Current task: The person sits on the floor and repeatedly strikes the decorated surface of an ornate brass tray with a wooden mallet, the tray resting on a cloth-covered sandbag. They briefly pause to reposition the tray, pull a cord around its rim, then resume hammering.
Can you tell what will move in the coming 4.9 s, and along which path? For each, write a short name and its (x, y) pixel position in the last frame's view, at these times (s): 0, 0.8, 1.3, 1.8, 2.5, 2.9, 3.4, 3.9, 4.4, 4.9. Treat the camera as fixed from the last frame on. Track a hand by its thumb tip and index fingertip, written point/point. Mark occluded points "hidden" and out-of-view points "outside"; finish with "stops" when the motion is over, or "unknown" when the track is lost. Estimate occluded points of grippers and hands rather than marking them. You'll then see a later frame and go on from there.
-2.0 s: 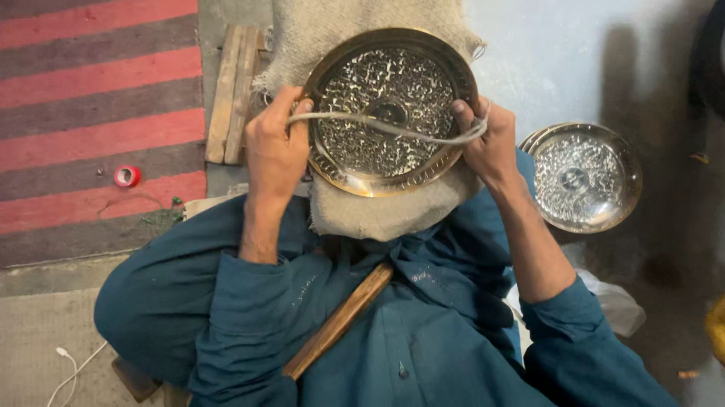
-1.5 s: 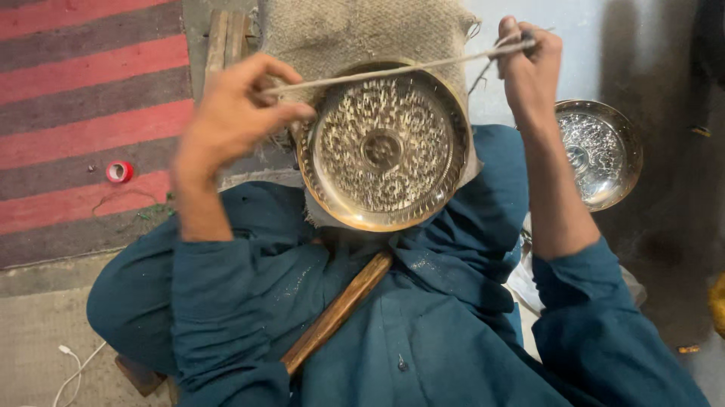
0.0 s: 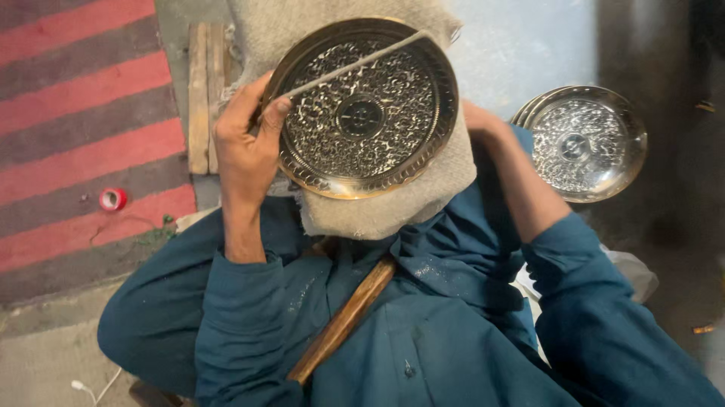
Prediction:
grey cord: (353, 66) (374, 94) (386, 103) (361, 57) (351, 67) (343, 56) (363, 42) (373, 58) stops
small metal chisel: hidden hidden hidden hidden hidden hidden hidden hidden (488, 227) (518, 225)
left hand: (291, 98)/(281, 70) (294, 96)/(291, 91) (314, 111)/(302, 112) (287, 51)/(279, 52) (282, 80)/(277, 61) (251, 69)/(252, 70) (263, 73)/(270, 51) (258, 230)/(266, 206) (411, 236)/(400, 186) (464, 263)/(481, 209)
right hand: (412, 119)/(400, 102) (391, 112)/(380, 101) (387, 113)/(376, 101) (421, 171)/(415, 155) (366, 163)/(366, 144) (368, 167)/(368, 148) (367, 167)/(365, 148) (442, 188)/(436, 172) (483, 252)/(473, 238) (528, 227)/(520, 217)

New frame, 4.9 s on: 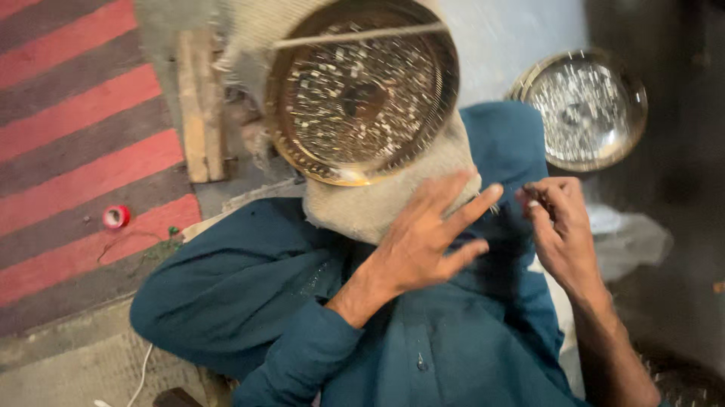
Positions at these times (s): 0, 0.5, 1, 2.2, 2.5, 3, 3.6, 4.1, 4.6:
wooden stick mallet: (359, 302) (362, 291) (346, 298) (289, 127) (299, 119) (304, 116) (272, 121) (273, 123) (268, 116)
small metal chisel: (526, 198) (481, 124) (421, 138) (389, 148) (392, 143) (391, 144) (388, 151) hidden hidden
left hand: (476, 241)/(488, 184) (379, 267)/(379, 253) (364, 307)/(361, 275) (274, 152)/(317, 89) (285, 152)/(326, 78) (279, 136)/(328, 79) (279, 137)/(325, 81) (277, 140)/(322, 80) (274, 138)/(324, 74)
right hand: (536, 200)/(526, 190) (486, 124)/(481, 115) (408, 149)/(418, 123) (383, 157)/(391, 133) (382, 157)/(392, 134) (381, 156)/(387, 137) (383, 158)/(388, 139) stops

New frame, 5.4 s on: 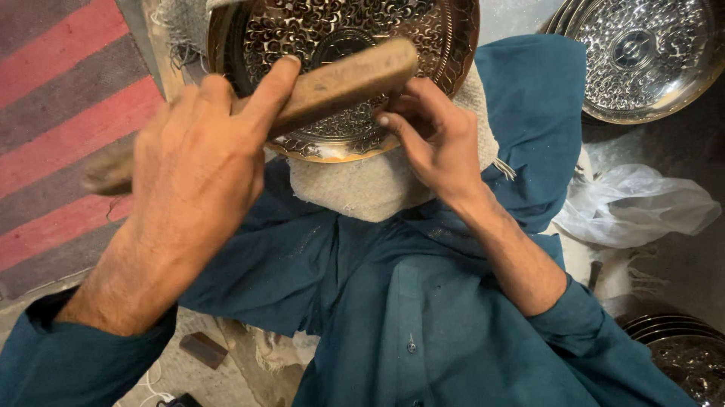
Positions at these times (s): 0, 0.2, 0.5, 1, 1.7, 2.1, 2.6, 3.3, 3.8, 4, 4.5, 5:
wooden stick mallet: (252, 118) (277, 105) (267, 106) (256, 111) (243, 116) (256, 107) (271, 101) (245, 124) (261, 108) (240, 119) (242, 110) (276, 128)
small metal chisel: (389, 104) (393, 98) (390, 98) (390, 103) (387, 104) (388, 99) (395, 96) (393, 102) (394, 95) (395, 99) (398, 97) (401, 94)
left hand: (255, 139)/(287, 56) (264, 141)/(289, 52) (255, 133)/(290, 53) (253, 125)/(292, 51) (240, 122)/(276, 50) (234, 124)/(280, 44) (263, 145)/(266, 48) (253, 132)/(287, 53) (245, 126)/(282, 49) (245, 124)/(281, 50) (249, 120)/(283, 37) (268, 160)/(278, 71)

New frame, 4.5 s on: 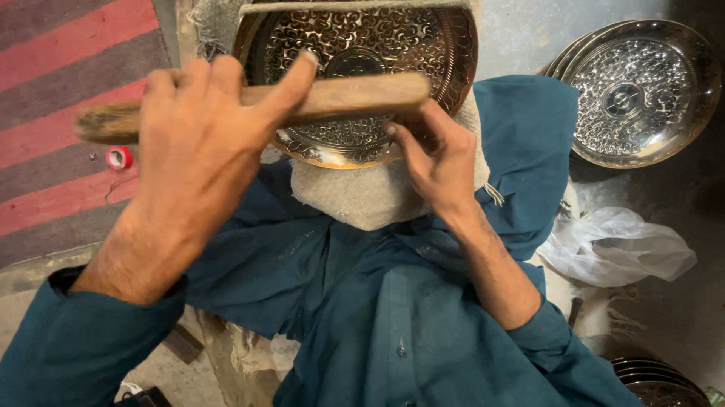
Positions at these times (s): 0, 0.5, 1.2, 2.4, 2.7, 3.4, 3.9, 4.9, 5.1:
wooden stick mallet: (254, 107) (283, 129) (265, 124) (265, 124) (262, 118) (301, 107) (276, 128) (300, 109) (298, 106)
small metal chisel: (402, 116) (405, 114) (403, 117) (405, 113) (405, 118) (412, 110) (413, 116) (411, 109) (414, 106)
left hand: (259, 119)/(301, 47) (271, 159)/(293, 78) (266, 141)/(301, 67) (262, 137)/(298, 68) (267, 132)/(298, 59) (287, 149)/(292, 62) (275, 140)/(308, 68) (269, 136)/(301, 64) (267, 138)/(303, 63)
right hand: (394, 127)/(398, 107) (402, 127)/(407, 98) (401, 126)/(411, 97) (402, 126)/(407, 94) (402, 125)/(406, 107) (408, 122)/(417, 90) (408, 121)/(418, 95) (408, 122)/(412, 101) (407, 119)/(416, 90)

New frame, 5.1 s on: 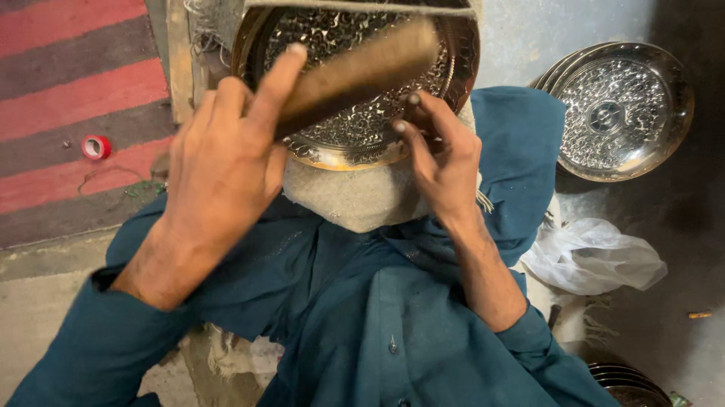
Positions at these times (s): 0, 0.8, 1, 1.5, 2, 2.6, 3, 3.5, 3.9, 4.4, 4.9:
wooden stick mallet: (294, 104) (305, 128) (293, 116) (305, 111) (298, 117) (298, 112) (300, 103) (290, 120) (304, 119) (313, 114) (296, 122)
small metal chisel: (409, 111) (416, 110) (417, 109) (418, 109) (417, 109) (414, 110) (418, 107) (425, 107) (421, 105) stops
left hand: (260, 134)/(303, 60) (287, 169)/(302, 85) (279, 152)/(296, 71) (272, 143)/(306, 73) (273, 137)/(307, 73) (277, 145)/(301, 71) (267, 140)/(300, 63) (268, 155)/(288, 75) (290, 159)/(294, 75) (287, 152)/(307, 74) (276, 140)/(307, 74)
right hand: (402, 123)/(412, 95) (413, 123)/(421, 90) (410, 122)/(422, 91) (409, 123)/(420, 93) (409, 124)/(419, 91) (409, 125)/(416, 95) (411, 121)/(420, 89) (417, 116)/(426, 86) (415, 118)/(424, 86) (412, 118)/(422, 86) (411, 121)/(419, 87)

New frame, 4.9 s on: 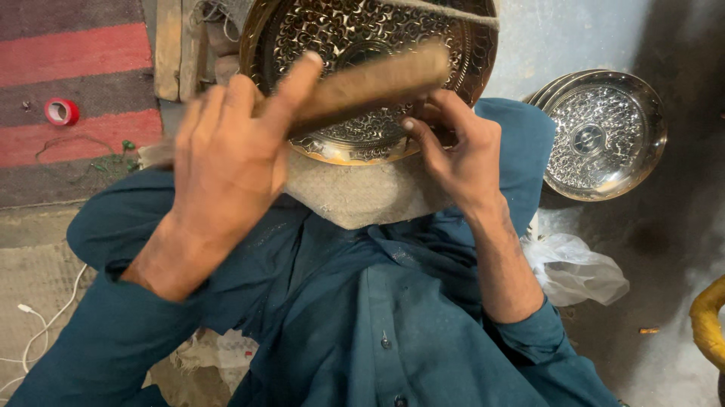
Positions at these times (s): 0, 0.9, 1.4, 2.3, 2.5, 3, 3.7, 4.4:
wooden stick mallet: (294, 110) (299, 97) (295, 109) (287, 123) (284, 120) (297, 111) (278, 116) (310, 115)
left hand: (270, 126)/(313, 61) (267, 127)/(306, 48) (272, 156)/(288, 66) (275, 140)/(310, 68) (276, 133)/(311, 62) (277, 138)/(304, 68) (271, 125)/(306, 52) (289, 158)/(306, 72)
right hand: (408, 122)/(419, 89) (409, 117)/(419, 90) (415, 118)/(422, 86) (413, 117)/(420, 82) (412, 118)/(420, 85) (413, 119)/(420, 84) (414, 113)/(421, 85) (421, 113)/(429, 78)

